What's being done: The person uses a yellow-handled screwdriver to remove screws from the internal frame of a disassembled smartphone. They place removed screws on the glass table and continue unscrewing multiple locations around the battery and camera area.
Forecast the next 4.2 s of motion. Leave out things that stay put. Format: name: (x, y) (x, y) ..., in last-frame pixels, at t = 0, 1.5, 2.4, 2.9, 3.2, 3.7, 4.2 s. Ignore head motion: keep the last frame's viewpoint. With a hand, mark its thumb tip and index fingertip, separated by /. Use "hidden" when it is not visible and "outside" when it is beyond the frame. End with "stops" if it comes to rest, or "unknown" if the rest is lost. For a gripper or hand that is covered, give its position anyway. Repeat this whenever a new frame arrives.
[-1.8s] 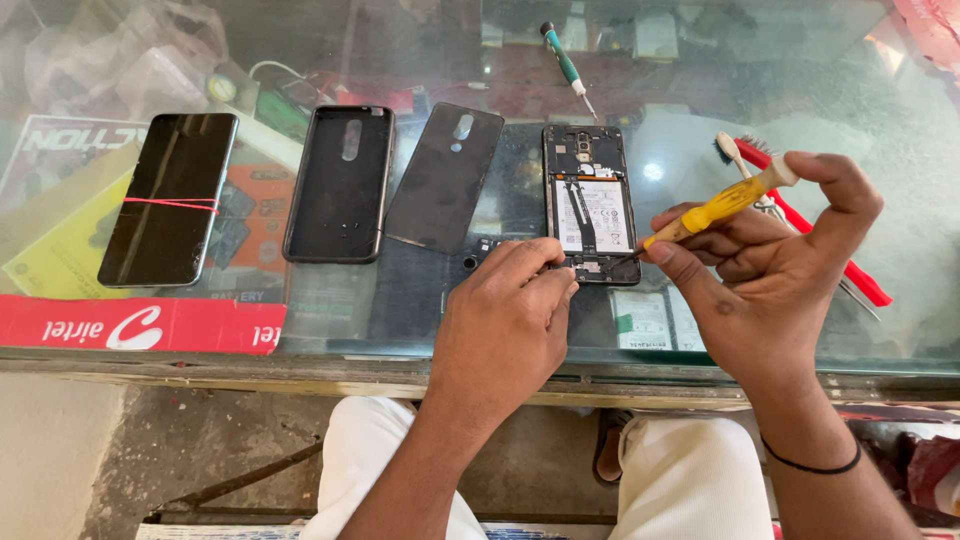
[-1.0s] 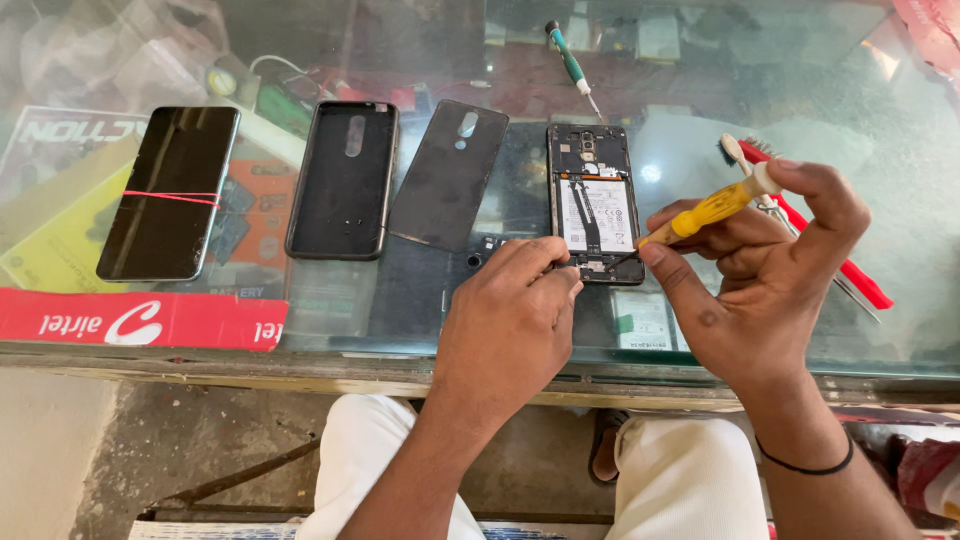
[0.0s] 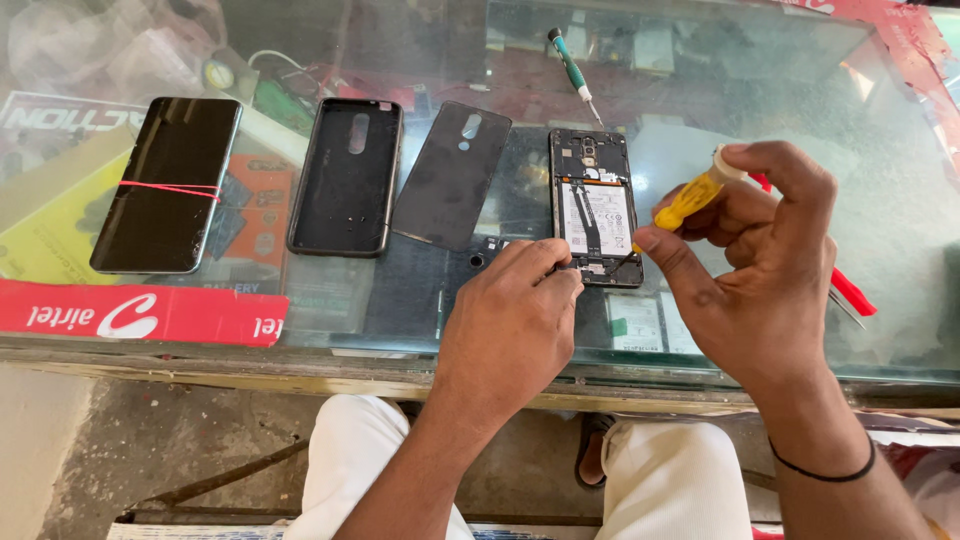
yellow-handled screwdriver: (684, 207) (716, 223) (728, 229) (714, 227) (709, 224) (736, 241) (733, 242)
right hand: (645, 236)/(737, 160) (686, 238)/(798, 197) (695, 238)/(815, 205) (664, 255)/(793, 200) (667, 242)/(783, 191) (696, 253)/(808, 204) (693, 253)/(801, 208)

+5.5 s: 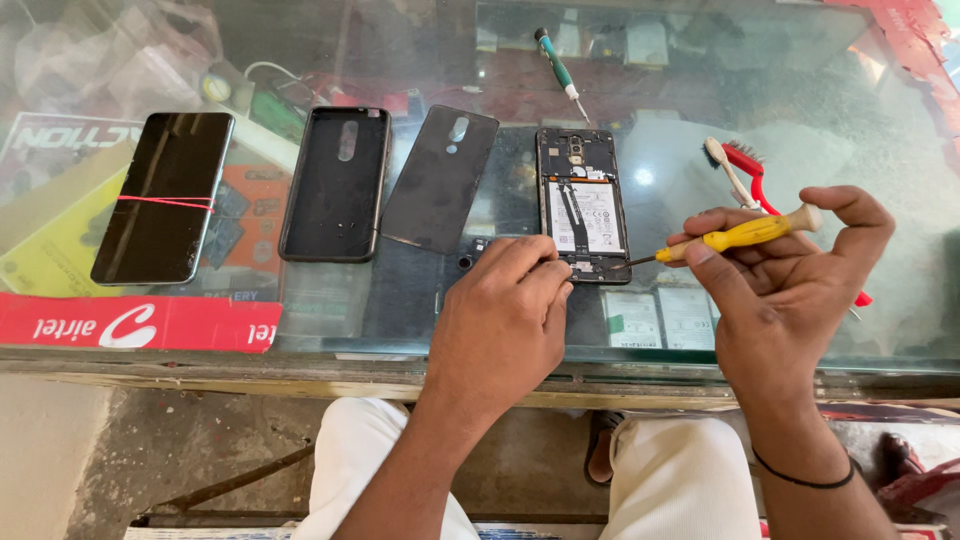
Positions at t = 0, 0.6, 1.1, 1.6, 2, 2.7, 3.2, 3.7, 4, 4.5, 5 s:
yellow-handled screwdriver: (726, 239) (731, 240) (742, 241) (735, 239) (735, 238) (740, 230) (741, 235) (703, 242) (701, 245) (699, 249) (671, 262)
disassembled smartphone with exposed battery: (582, 206) (594, 202) (594, 202) (594, 202) (594, 202) (595, 209) (608, 236) stops
left hand: (566, 289)/(563, 276) (581, 277)/(588, 272) (599, 272)/(608, 269) (460, 235)/(451, 231) (320, 227)/(316, 225) (583, 292)/(586, 262) (594, 332)/(590, 301) (589, 334)/(585, 307) stops
right hand: (696, 241)/(798, 201) (716, 241)/(799, 204) (717, 243)/(806, 206) (721, 235)/(808, 199) (720, 234)/(804, 196) (729, 225)/(823, 190) (721, 233)/(820, 192) (664, 256)/(768, 197) (661, 259)/(768, 202) (659, 264)/(765, 198) (612, 291)/(725, 211)

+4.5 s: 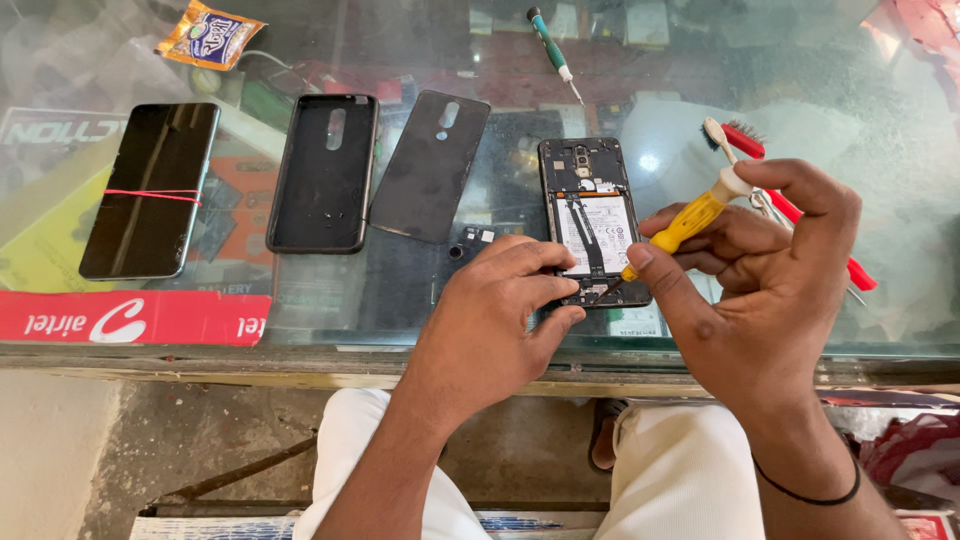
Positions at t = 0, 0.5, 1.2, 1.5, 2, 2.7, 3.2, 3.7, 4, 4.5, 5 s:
yellow-handled screwdriver: (682, 228) (653, 241) (665, 231) (663, 232) (643, 248) (655, 247) (652, 247) (660, 251) (664, 251) (708, 240) (699, 246)
right hand: (644, 245)/(748, 173) (596, 273)/(705, 187) (639, 263)/(729, 184) (632, 267)/(722, 182) (609, 311)/(698, 210) (608, 305)/(714, 205) (613, 286)/(699, 193) (608, 307)/(716, 205) (621, 303)/(723, 206) (657, 265)/(781, 192) (655, 272)/(770, 196)

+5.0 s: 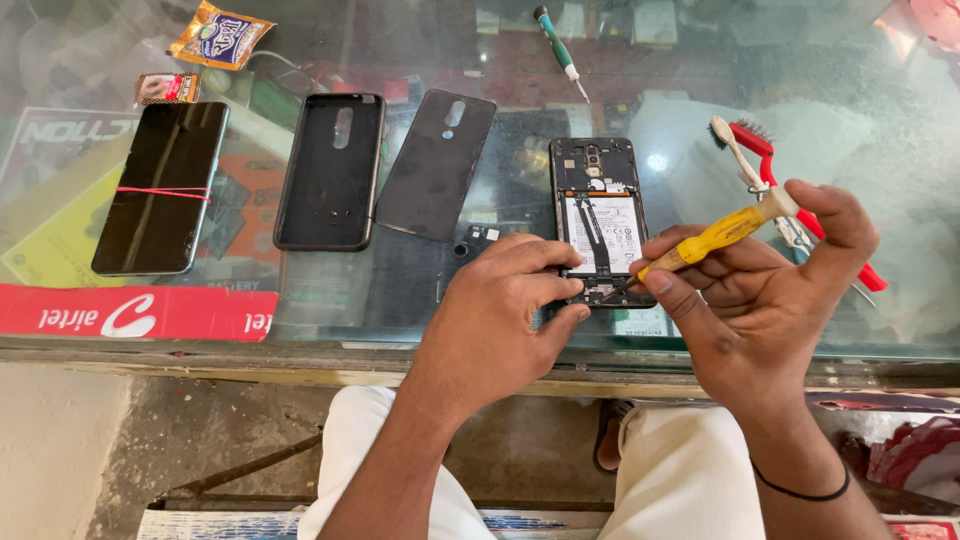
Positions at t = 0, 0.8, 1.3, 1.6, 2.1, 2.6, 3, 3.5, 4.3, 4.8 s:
yellow-handled screwdriver: (705, 243) (726, 240) (738, 235) (750, 229) (755, 229) (730, 230) (694, 225) (685, 215) (666, 235) (630, 241)
left hand: (580, 315)/(577, 293) (599, 316)/(591, 282) (594, 303)/(589, 286) (368, 214)/(364, 202) (315, 215)/(319, 190) (563, 292)/(588, 271) (549, 291)/(575, 269) (556, 281)/(570, 261) stops
right hand: (660, 269)/(777, 192) (673, 259)/(810, 197) (681, 259)/(819, 196) (700, 249)/(842, 189) (702, 253)/(845, 192) (676, 252)/(807, 189) (643, 250)/(768, 175) (633, 242)/(759, 173) (615, 262)/(734, 185) (589, 271)/(680, 184)

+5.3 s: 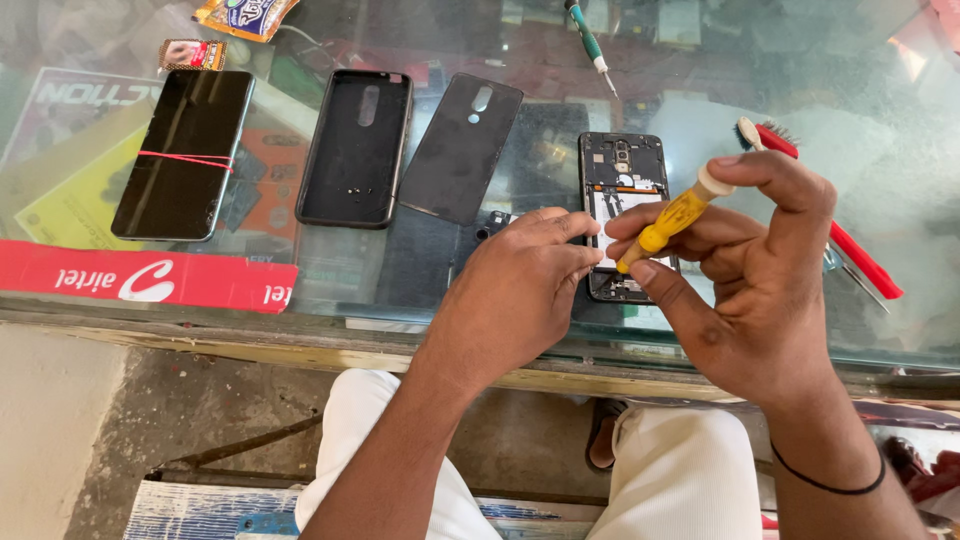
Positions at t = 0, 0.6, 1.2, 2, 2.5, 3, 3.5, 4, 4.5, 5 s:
yellow-handled screwdriver: (669, 225) (675, 237) (711, 232) (702, 233) (664, 249) (654, 237) (680, 240) (688, 248) (717, 240) (719, 239)
right hand: (639, 266)/(719, 181) (631, 273)/(742, 194) (671, 255)/(788, 192) (662, 260)/(777, 196) (619, 290)/(708, 206) (627, 275)/(698, 192) (646, 278)/(752, 198) (635, 288)/(766, 215) (683, 257)/(802, 197) (686, 257)/(808, 198)

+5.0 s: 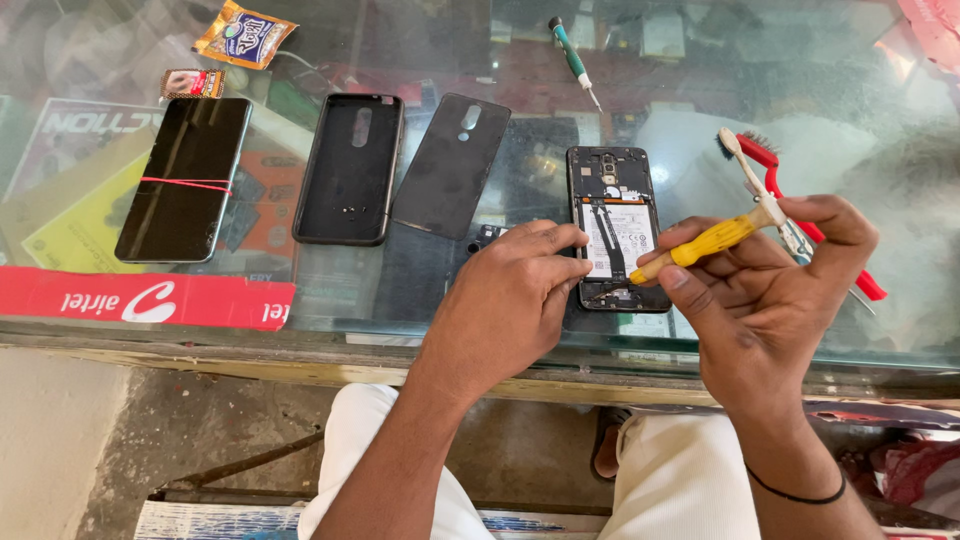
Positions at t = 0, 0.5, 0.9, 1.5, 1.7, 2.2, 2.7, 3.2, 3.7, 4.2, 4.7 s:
yellow-handled screwdriver: (698, 247) (697, 247) (699, 247) (700, 248) (700, 246) (699, 248) (700, 246) (698, 245) (735, 234) (763, 235) (762, 234)
disassembled smartphone with exposed battery: (617, 228) (615, 228) (616, 227) (617, 228) (618, 226) (619, 228) (618, 228) (619, 228) (620, 228) (632, 232) (645, 238)
left hand: (563, 283)/(586, 268) (561, 282)/(584, 267) (566, 280)/(584, 266) (570, 280)/(585, 266) (573, 277)/(586, 265) (574, 280)/(586, 266) (574, 280)/(587, 266) (574, 281)/(586, 267) (575, 291)/(589, 272) (586, 306)/(595, 295) (548, 289)/(540, 284)
right hand: (669, 265)/(778, 206) (671, 266)/(776, 207) (674, 265)/(781, 204) (675, 264)/(781, 207) (672, 265)/(779, 213) (672, 265)/(777, 212) (674, 262)/(780, 211) (673, 262)/(779, 208) (713, 242)/(827, 206) (749, 236)/(871, 206) (746, 242)/(860, 213)

